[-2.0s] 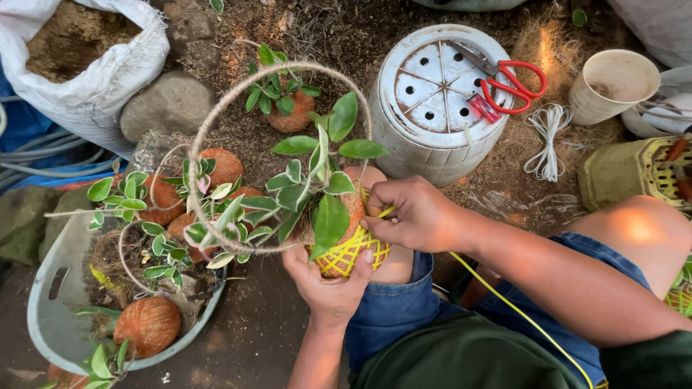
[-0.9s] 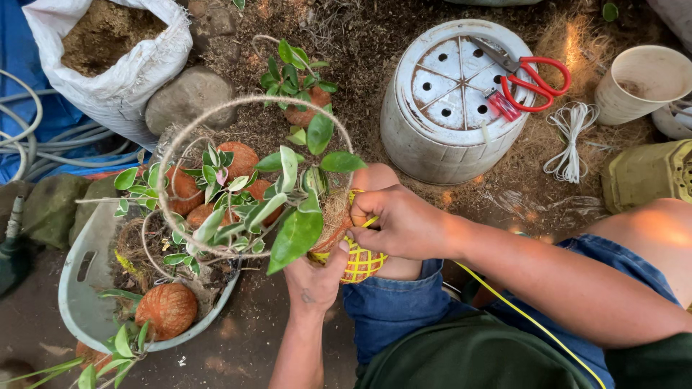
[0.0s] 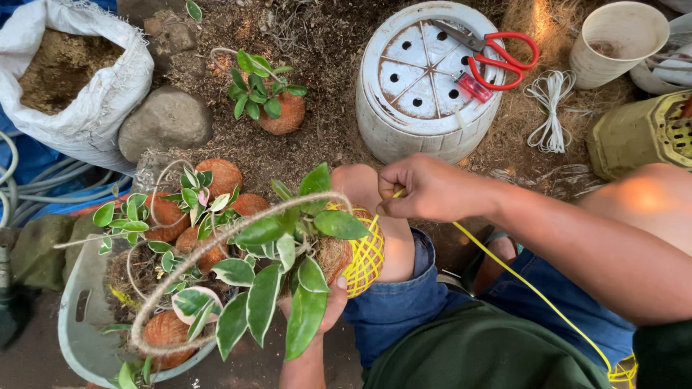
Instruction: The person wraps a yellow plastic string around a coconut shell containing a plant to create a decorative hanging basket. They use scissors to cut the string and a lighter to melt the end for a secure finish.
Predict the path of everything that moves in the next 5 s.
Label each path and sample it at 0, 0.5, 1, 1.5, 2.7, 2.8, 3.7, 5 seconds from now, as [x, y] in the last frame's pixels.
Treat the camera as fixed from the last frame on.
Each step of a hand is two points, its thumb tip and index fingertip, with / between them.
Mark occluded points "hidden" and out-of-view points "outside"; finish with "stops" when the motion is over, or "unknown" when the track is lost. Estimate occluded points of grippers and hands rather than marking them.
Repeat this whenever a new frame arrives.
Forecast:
yellow plastic string: [512, 273] [508, 274] [507, 322] [521, 325] [502, 321] [500, 318] [500, 315] [475, 302]
left hand: [341, 278]/[308, 243] [340, 280]/[319, 253] [345, 274]/[311, 238] [346, 282]/[308, 239] [336, 261]/[332, 239] [335, 263]/[330, 234] [330, 261]/[320, 229] [335, 247]/[330, 220]
right hand: [385, 214]/[400, 209] [375, 210]/[393, 203] [367, 270]/[371, 226] [367, 267]/[375, 238] [350, 251]/[344, 216] [351, 249]/[343, 212] [350, 248]/[334, 202] [467, 97]/[477, 81]

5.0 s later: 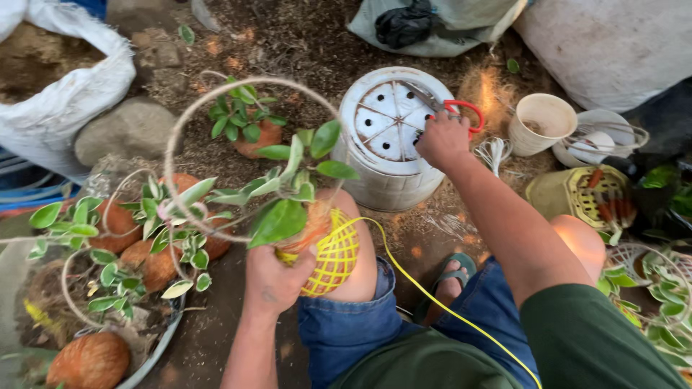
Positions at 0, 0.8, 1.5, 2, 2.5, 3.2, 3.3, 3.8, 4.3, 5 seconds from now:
yellow plastic string: [435, 300] [438, 300] [438, 289] [436, 288] [437, 287] [437, 287] [437, 286] [437, 286] [444, 293] [451, 298]
red lighter: hidden [436, 184] [428, 191] [428, 189] [427, 188] [425, 189] [425, 188] [427, 188] [461, 147] [432, 142]
right hand: [426, 141]/[434, 130] [436, 168]/[438, 165] [438, 179]/[423, 193] [437, 176]/[424, 192] [433, 178]/[421, 191] [433, 177]/[420, 191] [433, 177]/[420, 191] [433, 176]/[421, 190] [463, 153]/[456, 150] [419, 162]/[432, 148]

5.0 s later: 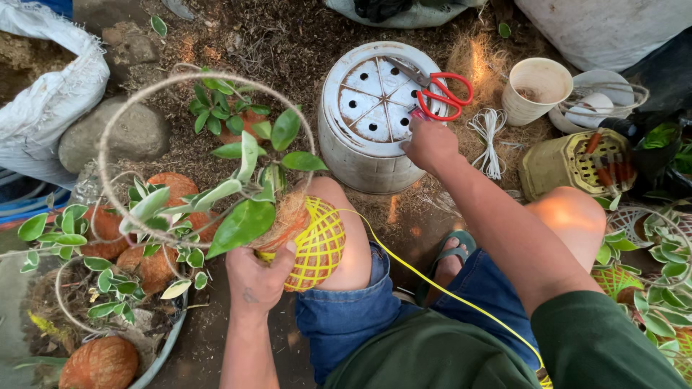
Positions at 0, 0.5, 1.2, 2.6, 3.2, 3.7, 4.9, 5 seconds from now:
coconut-fibre plant ball with twine loop: [294, 231] [287, 239] [282, 242] [285, 239] [285, 238] [287, 255] [298, 256] [298, 256]
yellow plastic string: [438, 287] [407, 293] [415, 311] [418, 310] [412, 304] [409, 295] [331, 270] [330, 270]
white glue stick: [404, 144] [362, 184] [315, 244] [309, 251] [322, 243] [420, 234] [335, 263] [335, 262]
left hand: [289, 243]/[288, 220] [290, 247]/[282, 223] [290, 250]/[280, 225] [291, 251]/[280, 224] [291, 252]/[284, 226] [282, 276]/[267, 239] [296, 277]/[288, 251] [295, 278]/[289, 251]
right hand: [405, 148]/[416, 133] [375, 182]/[379, 166] [322, 247]/[323, 237] [319, 252]/[315, 245] [333, 244]/[339, 228] [438, 214]/[422, 220] [352, 261]/[359, 260] [351, 261]/[356, 259]

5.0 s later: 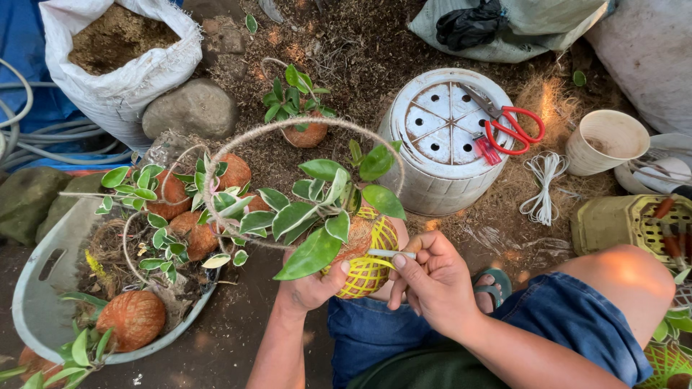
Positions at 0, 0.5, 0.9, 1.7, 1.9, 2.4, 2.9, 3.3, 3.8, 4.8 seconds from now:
coconut-fibre plant ball with twine loop: [350, 242] [352, 242] [352, 242] [350, 243] [348, 241] [346, 239] [348, 239] [356, 242] [361, 250] [355, 260]
yellow plastic string: [378, 263] [375, 265] [368, 268] [474, 322] [480, 322] [478, 319] [477, 319] [483, 319] [519, 325] [480, 324]
white glue stick: [390, 254] [389, 255] [382, 255] [472, 174] [486, 161] [460, 159] [458, 159] [473, 172] stops
left hand: [344, 262]/[344, 236] [343, 263]/[342, 236] [343, 261]/[344, 235] [341, 263]/[343, 236] [338, 261]/[337, 237] [335, 262]/[335, 235] [337, 260]/[335, 234] [347, 260]/[348, 231] [350, 269]/[348, 239] [341, 283]/[323, 235]
right hand: [402, 258]/[406, 258] [395, 263]/[403, 255] [400, 283]/[397, 269] [467, 181]/[474, 180] [487, 155]/[488, 151] [464, 164]/[467, 158] [460, 165]/[466, 152] [415, 258]/[409, 240] [391, 240]/[392, 244] [404, 242]/[413, 246]

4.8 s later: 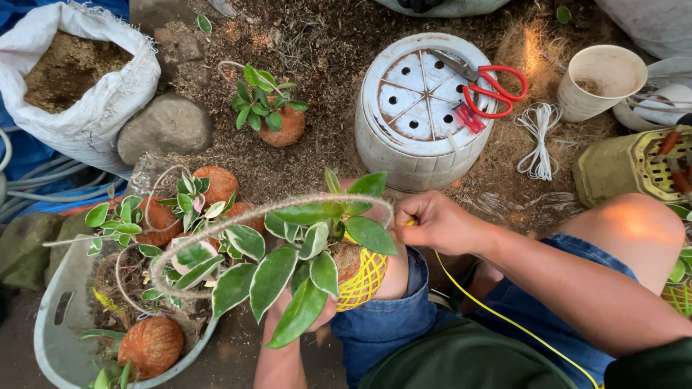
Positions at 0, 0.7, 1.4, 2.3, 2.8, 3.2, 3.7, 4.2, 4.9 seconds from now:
coconut-fibre plant ball with twine loop: [346, 266] [331, 249] [323, 258] [310, 261] [317, 253] [320, 225] [313, 225] [313, 237] [309, 235]
yellow plastic string: [487, 309] [430, 313] [432, 315] [469, 320] [434, 297] [439, 301] [451, 311] [460, 316] [448, 307]
left hand: [336, 292]/[308, 248] [305, 265]/[294, 210] [315, 298]/[287, 233] [294, 283]/[266, 249] [283, 269]/[274, 220] [277, 241]/[295, 200] [336, 242]/[333, 218] [316, 253]/[314, 232] [314, 261]/[299, 233]
right hand: [396, 236]/[407, 238] [387, 232]/[394, 238] [384, 238]/[391, 244] [390, 275]/[408, 285] [368, 258]/[382, 266] [365, 241]/[380, 253] [348, 255]/[360, 264] [369, 259]/[386, 267] [354, 242]/[343, 226]

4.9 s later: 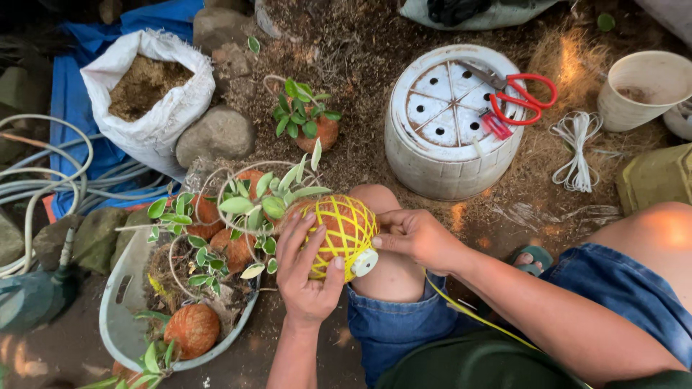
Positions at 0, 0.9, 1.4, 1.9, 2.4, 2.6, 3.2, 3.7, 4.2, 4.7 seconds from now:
coconut-fibre plant ball with twine loop: [330, 232] [339, 225] [348, 215] [351, 215] [348, 217] [348, 216] [357, 213] stops
yellow plastic string: [467, 311] [504, 303] [356, 253] [436, 337] [423, 334] [423, 331] [414, 323] [427, 328] stops
red lighter: [496, 125] [496, 125] [496, 125] [496, 125] [490, 109] [493, 111] [496, 185] [486, 178] [484, 175] [482, 173]
left hand: [334, 257]/[321, 230] [345, 256]/[348, 220] [354, 246]/[359, 239] [354, 248]/[355, 247] [351, 251]/[352, 252] [350, 249]/[351, 250] [358, 245]/[360, 246] stops
right hand: [373, 242]/[365, 228] [385, 223]/[393, 219] [350, 302]/[367, 302] [423, 290]/[422, 289] [498, 118]/[514, 100] [503, 123]/[517, 105] [519, 156]/[498, 177] [498, 161]/[487, 177] [497, 158]/[481, 174] [497, 157]/[481, 173]

